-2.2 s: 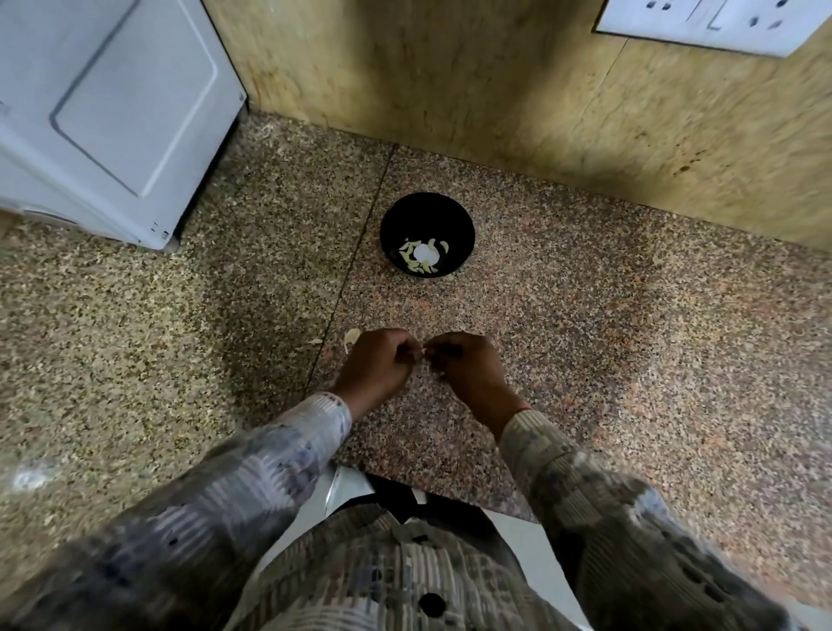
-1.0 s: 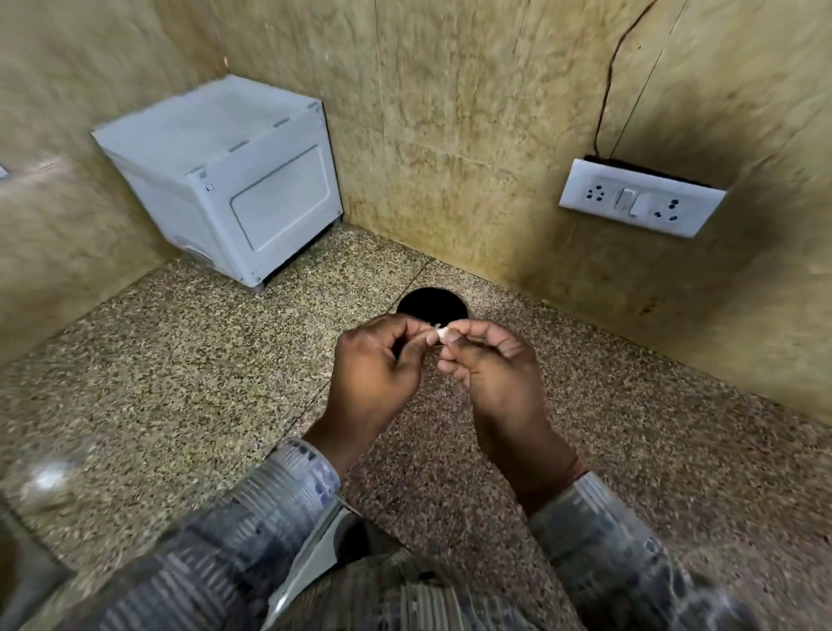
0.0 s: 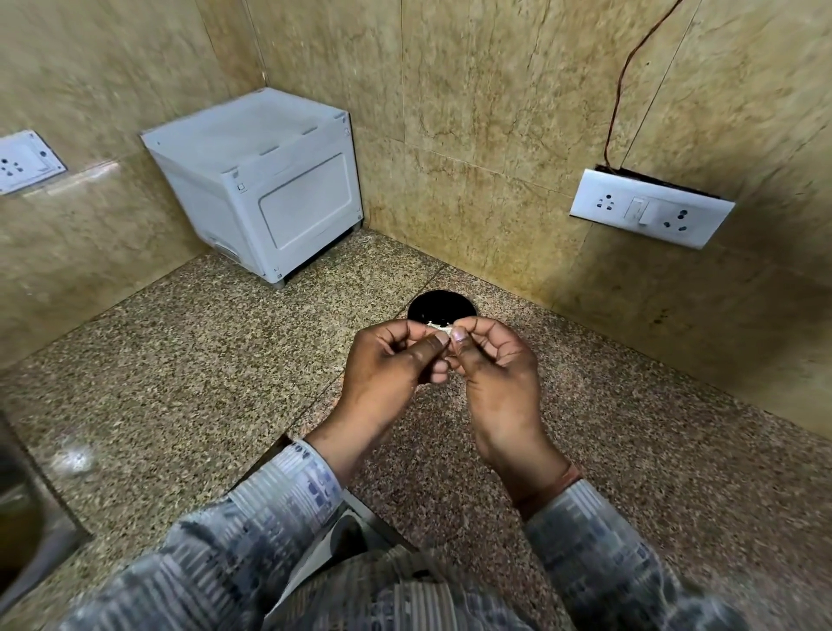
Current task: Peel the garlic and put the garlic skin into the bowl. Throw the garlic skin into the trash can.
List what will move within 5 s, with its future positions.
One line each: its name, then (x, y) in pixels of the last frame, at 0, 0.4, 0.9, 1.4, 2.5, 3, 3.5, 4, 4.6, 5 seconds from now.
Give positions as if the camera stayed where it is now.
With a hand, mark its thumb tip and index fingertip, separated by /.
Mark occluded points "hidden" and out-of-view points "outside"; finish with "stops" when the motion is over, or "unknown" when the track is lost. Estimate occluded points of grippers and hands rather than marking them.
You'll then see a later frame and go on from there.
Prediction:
small garlic clove: (445, 334) (438, 339) (421, 339) (406, 340) (419, 370) (419, 370) (419, 370) (419, 370) (419, 370) hidden
bits of garlic skin: hidden hidden hidden hidden hidden hidden (351, 383) (260, 474) outside outside
left hand: (444, 340)/(446, 340) (429, 346)/(434, 343) (396, 334)/(393, 340) (384, 339)/(389, 346) (356, 408)/(361, 408) (352, 401)/(355, 403) (345, 395)/(355, 401) (304, 424)/(315, 420) outside outside
right hand: (457, 337)/(455, 327) (447, 345)/(447, 329) (413, 332)/(417, 326) (412, 335)/(409, 331) (414, 406)/(410, 407) (401, 409)/(394, 406) (357, 369)/(354, 365) (315, 392)/(319, 393) outside outside

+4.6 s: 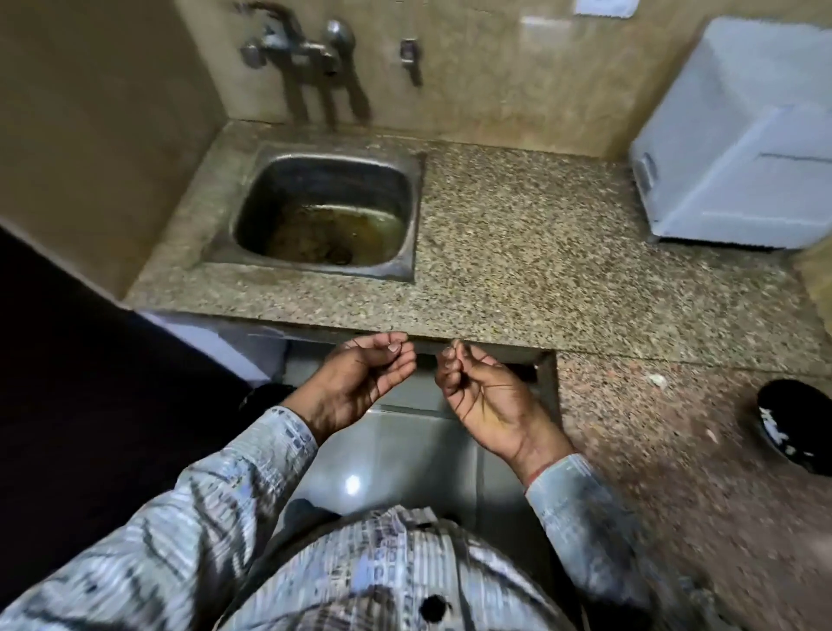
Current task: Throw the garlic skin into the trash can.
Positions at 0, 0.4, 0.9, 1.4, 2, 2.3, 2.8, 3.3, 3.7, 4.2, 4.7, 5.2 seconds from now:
bits of garlic skin: (394, 347) (182, 375) (217, 411) hidden hidden hidden hidden hidden hidden hidden hidden hidden
left hand: (398, 356)/(407, 342) (197, 387)/(208, 367) (215, 421)/(221, 407) (237, 418)/(261, 415) (247, 413)/(263, 407) (235, 398)/(252, 398) (230, 404)/(245, 401) (240, 399)/(248, 397) (230, 403)/(239, 395) (234, 409)/(251, 402) (219, 428)/(244, 410) (191, 410)/(221, 396)
right hand: (454, 362)/(450, 347) (195, 362)/(207, 357) (229, 404)/(224, 401) (263, 424)/(262, 417) (240, 407)/(244, 407) (237, 410)/(239, 413) (236, 407)/(234, 408) (237, 400)/(233, 404) (245, 403)/(241, 403) (243, 422)/(234, 408) (253, 411)/(248, 405) (233, 391)/(228, 395)

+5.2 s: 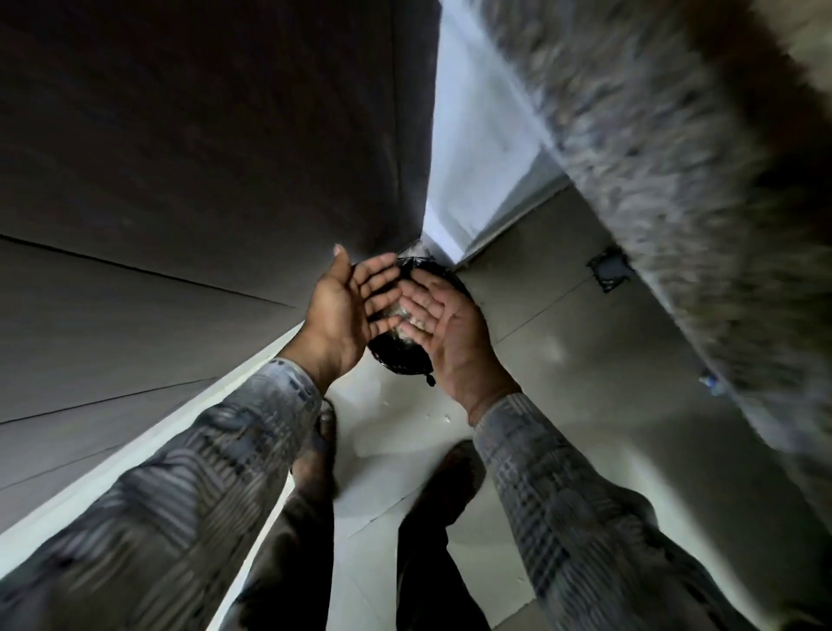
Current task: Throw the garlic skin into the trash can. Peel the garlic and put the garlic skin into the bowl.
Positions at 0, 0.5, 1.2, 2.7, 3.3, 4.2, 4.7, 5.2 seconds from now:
left hand: (338, 248)/(395, 260) (254, 103)/(452, 242) unknown
right hand: (425, 285)/(407, 274) (745, 264)/(515, 267) unknown

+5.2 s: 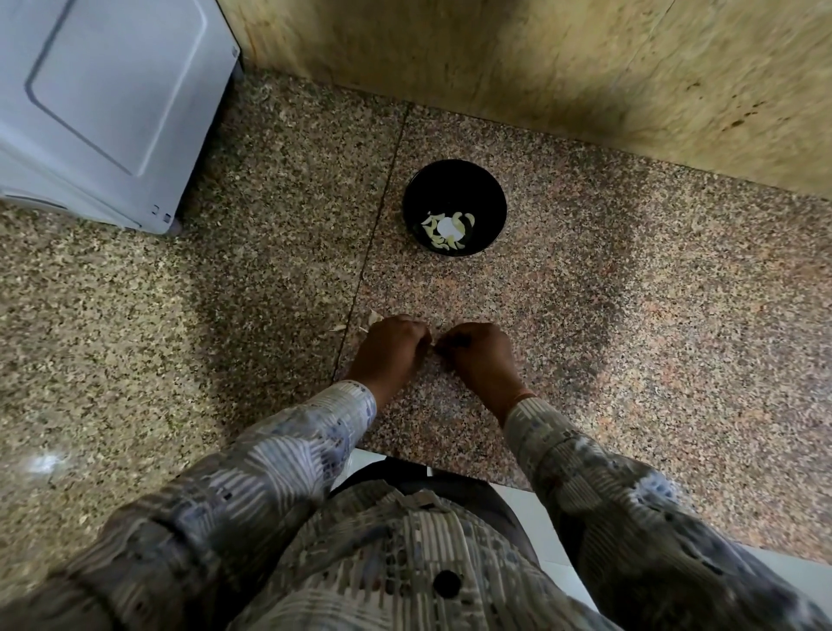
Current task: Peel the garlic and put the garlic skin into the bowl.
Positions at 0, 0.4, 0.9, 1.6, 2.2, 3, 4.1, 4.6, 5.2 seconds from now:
small garlic clove: (433, 346) (434, 344) (434, 344) (456, 337) (533, 317) (551, 351) (444, 341) (436, 333) (443, 315)
left hand: (421, 343)/(423, 346) (419, 348)/(420, 354) (423, 343)/(421, 348) (455, 341)/(454, 336) (532, 328)/(536, 319) (564, 373)/(572, 350) (440, 343)/(443, 330) (423, 332)/(424, 329) (433, 325)/(439, 320)
right hand: (441, 345)/(440, 345) (442, 338)/(451, 341) (436, 325)/(450, 337) (471, 340)/(467, 335) (570, 336)/(559, 329) (591, 372)/(579, 359) (454, 343)/(445, 340) (449, 328)/(447, 328) (445, 325)/(435, 319)

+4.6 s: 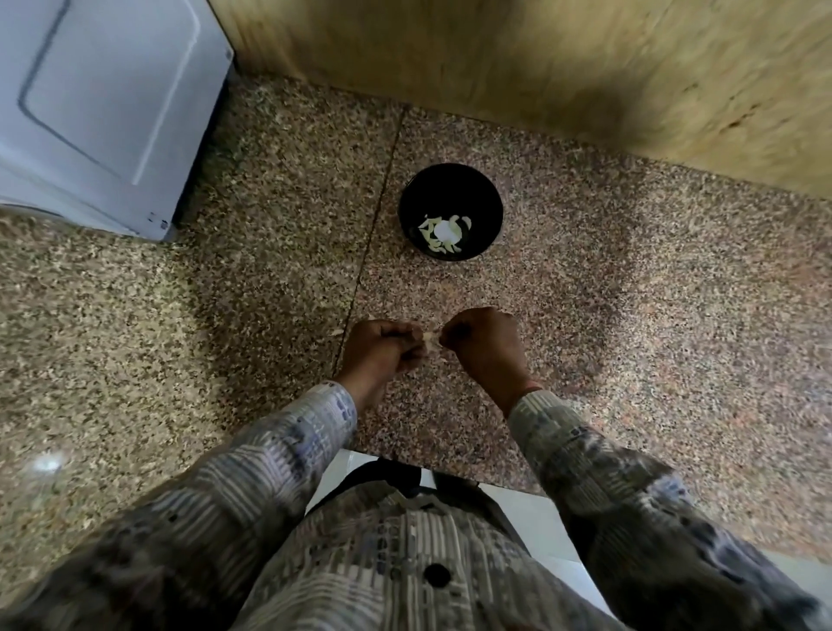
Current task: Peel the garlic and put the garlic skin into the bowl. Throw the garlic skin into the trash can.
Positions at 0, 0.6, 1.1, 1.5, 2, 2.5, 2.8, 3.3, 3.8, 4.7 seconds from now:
small garlic clove: (433, 337) (440, 319) (436, 325) (436, 347) (447, 314) (442, 303) stops
bits of garlic skin: hidden hidden hidden hidden hidden hidden hidden (428, 465) (440, 484) (459, 514)
left hand: (420, 337)/(421, 334) (430, 330)/(435, 325) (432, 339)/(436, 330) (427, 348)/(431, 349) (396, 368)/(403, 363) (415, 364)/(419, 372) (407, 383)/(420, 378) (427, 452)/(447, 461) (453, 474)/(466, 478) (453, 498)/(472, 500)
right hand: (446, 333)/(444, 332) (442, 330)/(431, 325) (444, 341)/(437, 337) (446, 348)/(438, 340) (455, 321)/(448, 320) (472, 334)/(463, 337) (432, 367)/(425, 331) (427, 379)/(425, 336) (451, 481)/(439, 428) (485, 512)/(458, 524)

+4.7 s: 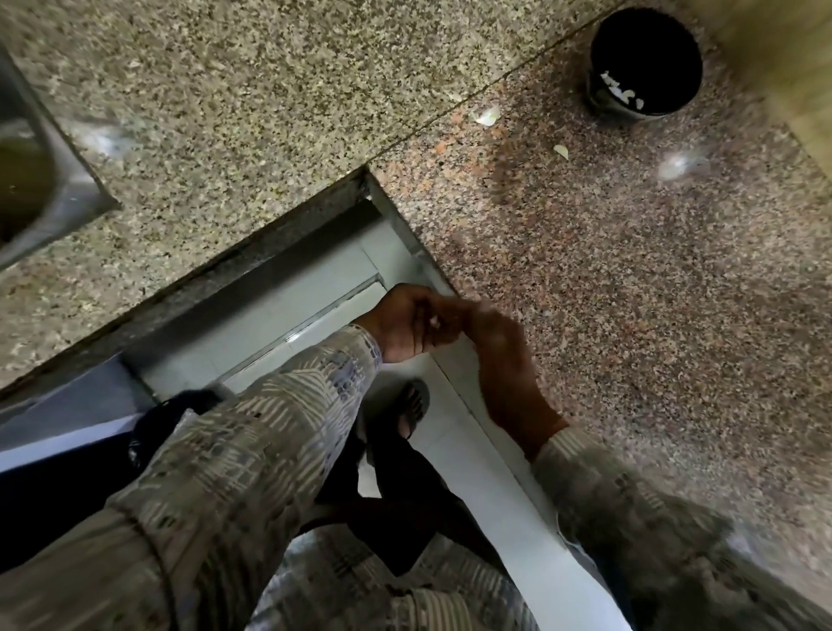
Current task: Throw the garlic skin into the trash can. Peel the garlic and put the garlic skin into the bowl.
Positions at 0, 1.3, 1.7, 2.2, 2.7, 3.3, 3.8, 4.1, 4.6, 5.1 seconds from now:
left hand: (437, 307)/(457, 315) (107, 470)/(131, 458) (101, 477)/(128, 451) (100, 484)/(119, 465) (71, 520)/(44, 490) outside (227, 296)/(189, 135) (446, 223)/(489, 65) (495, 138)/(535, 34) (488, 107)/(505, 69)
right hand: (476, 305)/(441, 300) (121, 446)/(135, 455) (147, 455)/(167, 445) (153, 460)/(144, 442) (67, 516)/(53, 471) (24, 513)/outside (303, 327)/(350, 179) (506, 253)/(579, 140) (579, 150)/(600, 139) (560, 145)/(567, 151)

